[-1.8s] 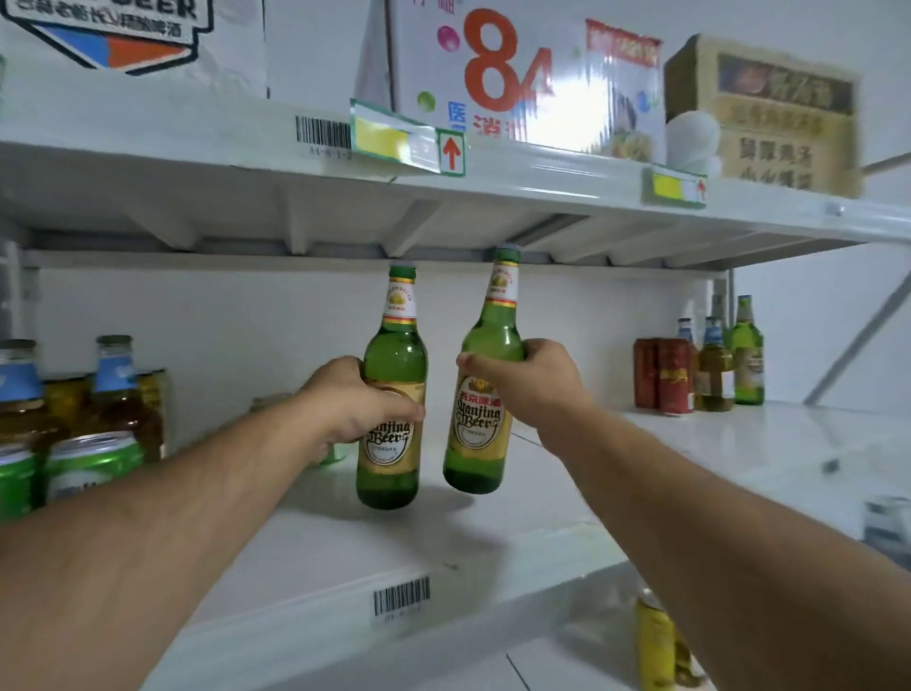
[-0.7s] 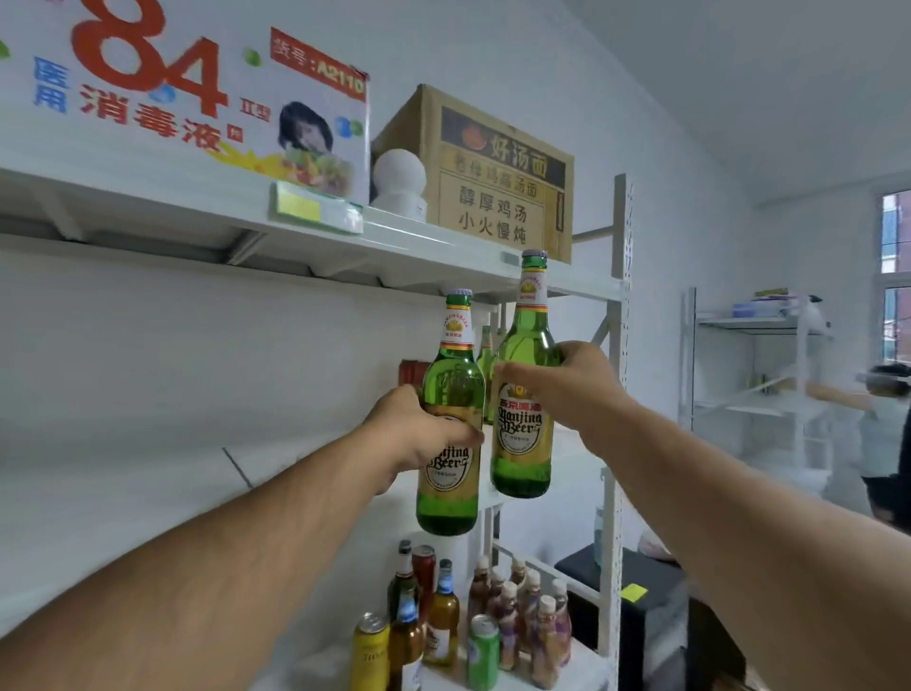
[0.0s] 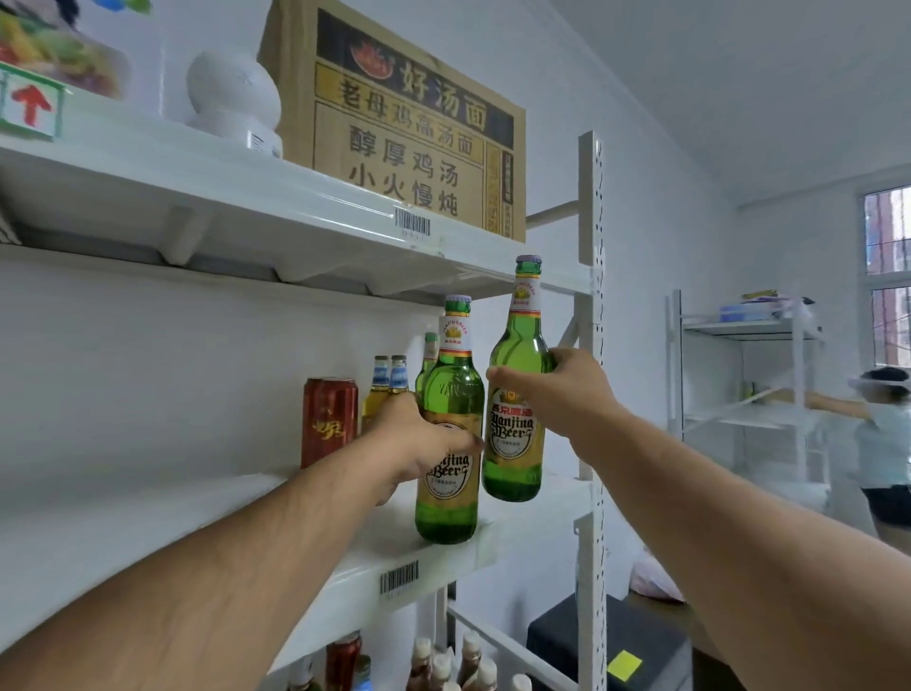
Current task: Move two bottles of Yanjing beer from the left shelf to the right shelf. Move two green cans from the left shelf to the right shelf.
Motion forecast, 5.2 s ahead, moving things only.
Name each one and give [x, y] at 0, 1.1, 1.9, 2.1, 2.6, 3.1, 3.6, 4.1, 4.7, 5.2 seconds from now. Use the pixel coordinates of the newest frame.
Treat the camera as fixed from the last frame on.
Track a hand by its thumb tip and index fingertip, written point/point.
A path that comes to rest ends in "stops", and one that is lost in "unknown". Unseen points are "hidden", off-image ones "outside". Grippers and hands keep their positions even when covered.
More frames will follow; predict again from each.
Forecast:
green Yanjing beer bottle: [450, 436] [445, 416] [442, 416] [440, 416] [458, 411] [492, 416] stops
green Yanjing beer bottle: [518, 395] [494, 401] [480, 406] [483, 406] [485, 370] stops
left hand: [485, 448]/[463, 421] [470, 420]/[460, 406] [467, 422]/[454, 407] [466, 421]/[453, 407] [484, 417]/[466, 404] [521, 419]/[494, 406] [523, 417]/[496, 409] [476, 442]/[446, 422] [100, 558]/outside outside
right hand: [489, 369]/[515, 372] [474, 389]/[484, 386] [462, 393]/[470, 391] [464, 393]/[472, 393] [496, 398]/[496, 391] [533, 432]/[523, 424] [536, 436]/[519, 419] [521, 445]/[505, 422] [143, 554]/[153, 488] outside

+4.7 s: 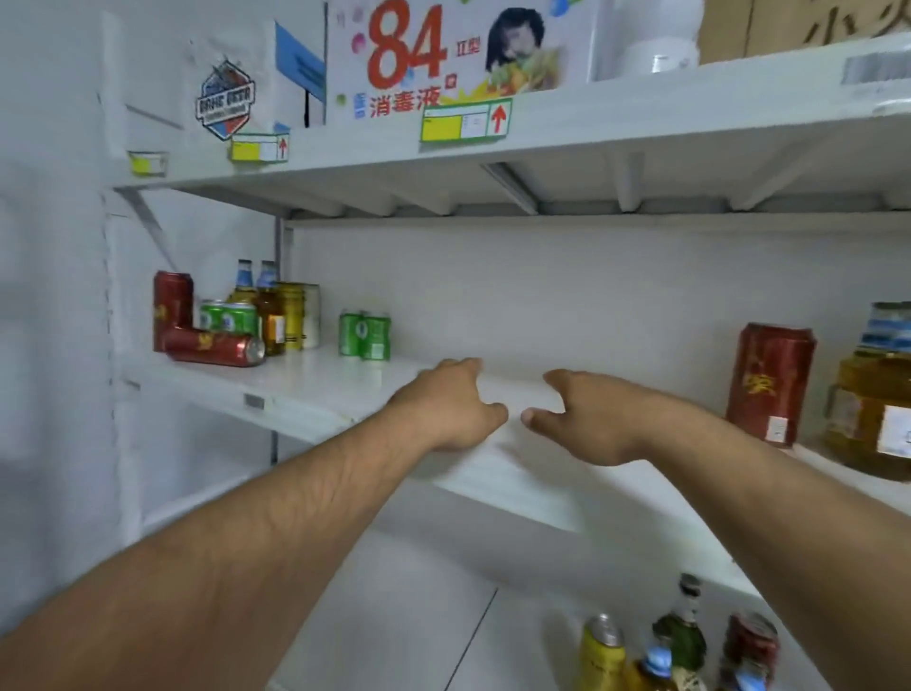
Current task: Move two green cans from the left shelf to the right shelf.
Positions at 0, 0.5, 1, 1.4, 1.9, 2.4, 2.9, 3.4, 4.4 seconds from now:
green beer can: [352, 333] [352, 333] [352, 333] [352, 333] [352, 333] [352, 333] [352, 333] [352, 335] [395, 323]
green beer can: [374, 338] [374, 338] [374, 338] [374, 338] [374, 338] [374, 338] [374, 338] [374, 337] [434, 313]
left hand: [508, 401]/[479, 347] [396, 390]/[374, 345] [340, 373]/[320, 333] [309, 362]/[299, 331] [300, 350]/[297, 330] [323, 333]/[321, 320] [340, 334]/[334, 328] [361, 343]/[355, 337] [397, 334]/[405, 323]
right hand: [522, 405]/[548, 374] [414, 379]/[449, 358] [363, 362]/[385, 344] [323, 352]/[349, 338] [306, 346]/[332, 339] [340, 334]/[356, 336] [352, 317]/[370, 322] [352, 327]/[370, 330] [406, 298]/[426, 302]

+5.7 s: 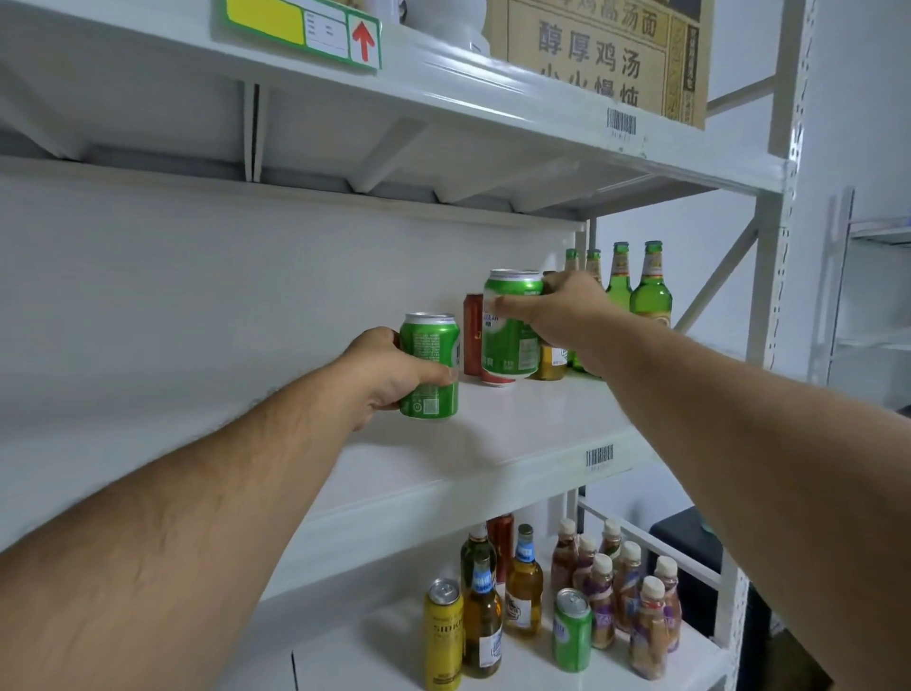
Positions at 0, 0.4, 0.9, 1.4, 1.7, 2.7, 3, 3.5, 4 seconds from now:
green beer can: [428, 365] [436, 358] [455, 349] [442, 339] [431, 337] [424, 343] [426, 344] [454, 338] [485, 346]
green beer can: [511, 323] [503, 326] [527, 317] [501, 316] [482, 324] [465, 336] [472, 335] [519, 316] [519, 316]
left hand: [456, 380]/[429, 356] [458, 372]/[434, 352] [463, 361]/[437, 346] [446, 354]/[421, 338] [432, 353]/[415, 338] [422, 361]/[405, 347] [421, 362]/[405, 348] [444, 357]/[427, 339] [484, 365]/[455, 354]
right hand: [486, 302]/[517, 305] [476, 308]/[501, 312] [480, 305]/[496, 309] [453, 307]/[469, 310] [436, 320]/[453, 322] [420, 341]/[436, 340] [423, 342]/[435, 342] [464, 340]/[472, 341] [470, 360]/[482, 359]

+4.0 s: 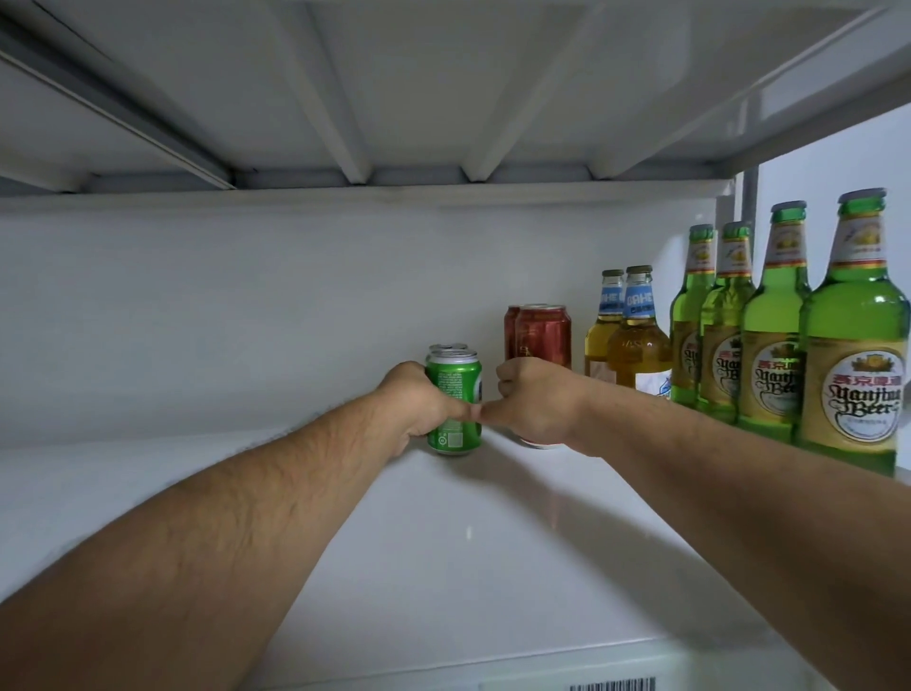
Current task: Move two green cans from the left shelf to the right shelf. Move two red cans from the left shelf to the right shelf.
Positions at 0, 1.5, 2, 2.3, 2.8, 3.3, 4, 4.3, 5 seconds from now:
left hand: [495, 420]/[462, 397] [78, 518]/[30, 429] outside unknown
right hand: [462, 413]/[493, 410] [97, 493]/[179, 426] outside unknown

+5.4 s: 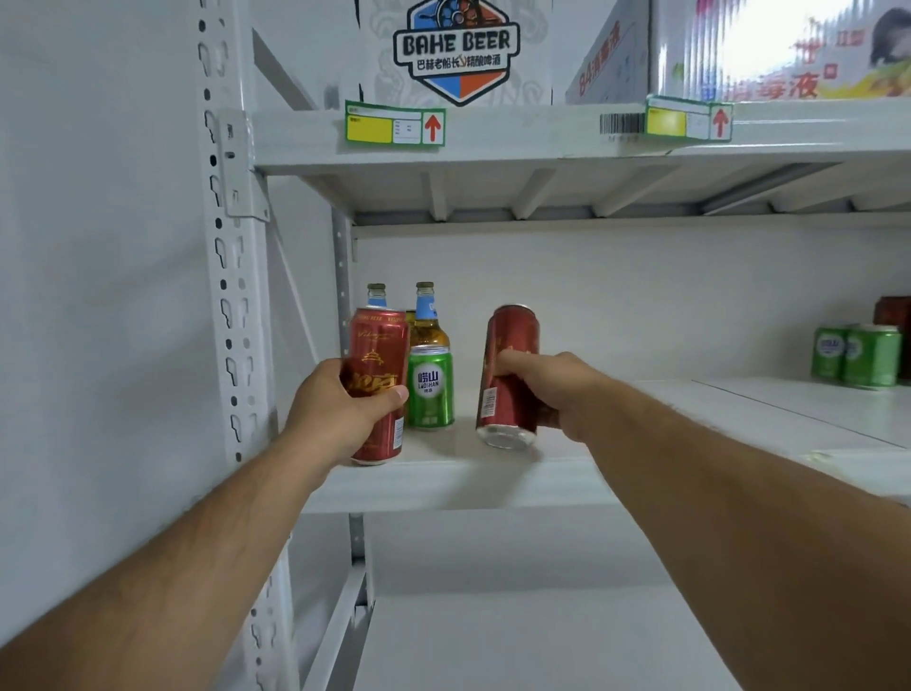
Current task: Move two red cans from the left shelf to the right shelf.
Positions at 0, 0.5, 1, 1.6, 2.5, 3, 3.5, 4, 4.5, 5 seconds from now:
tall red can: [377, 385] [503, 380] [791, 381] outside outside outside outside outside outside outside
tall red can: [510, 376] [604, 348] outside outside outside outside outside outside outside outside
left hand: [405, 384]/[372, 362] [529, 385]/[497, 361] [817, 392]/[751, 362] outside outside outside outside outside outside outside
right hand: [490, 369]/[512, 373] [580, 359]/[597, 347] [865, 354]/[885, 327] outside outside outside outside outside outside outside

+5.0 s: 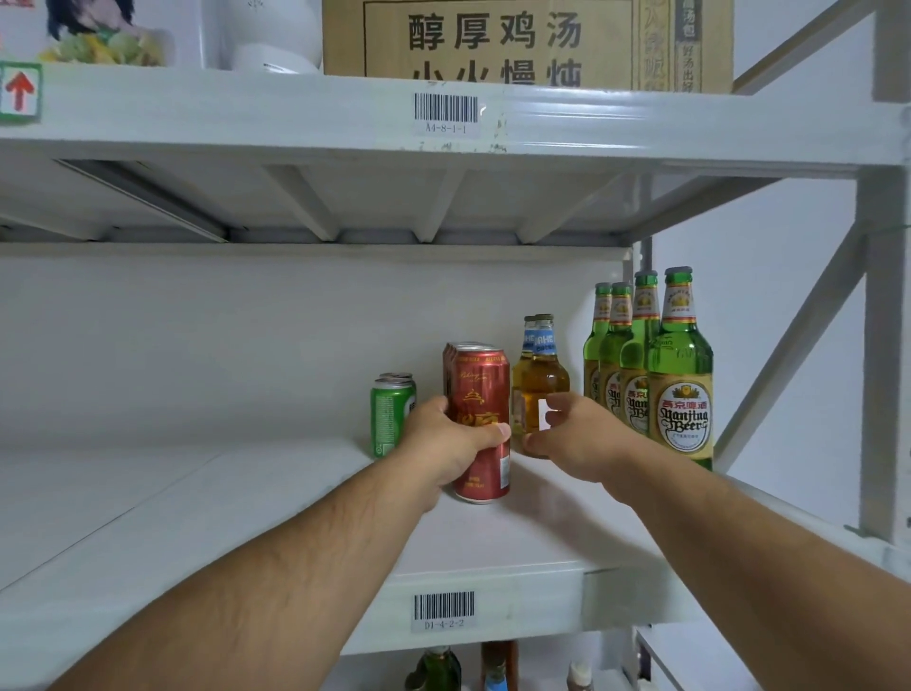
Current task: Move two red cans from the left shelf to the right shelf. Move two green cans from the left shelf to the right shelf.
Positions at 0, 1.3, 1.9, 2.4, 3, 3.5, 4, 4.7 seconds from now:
tall red can: [481, 423] [379, 441] hidden hidden hidden hidden hidden hidden
left hand: [514, 432]/[483, 409] outside outside outside outside outside outside outside
right hand: [523, 441]/[532, 416] outside outside outside outside outside outside outside

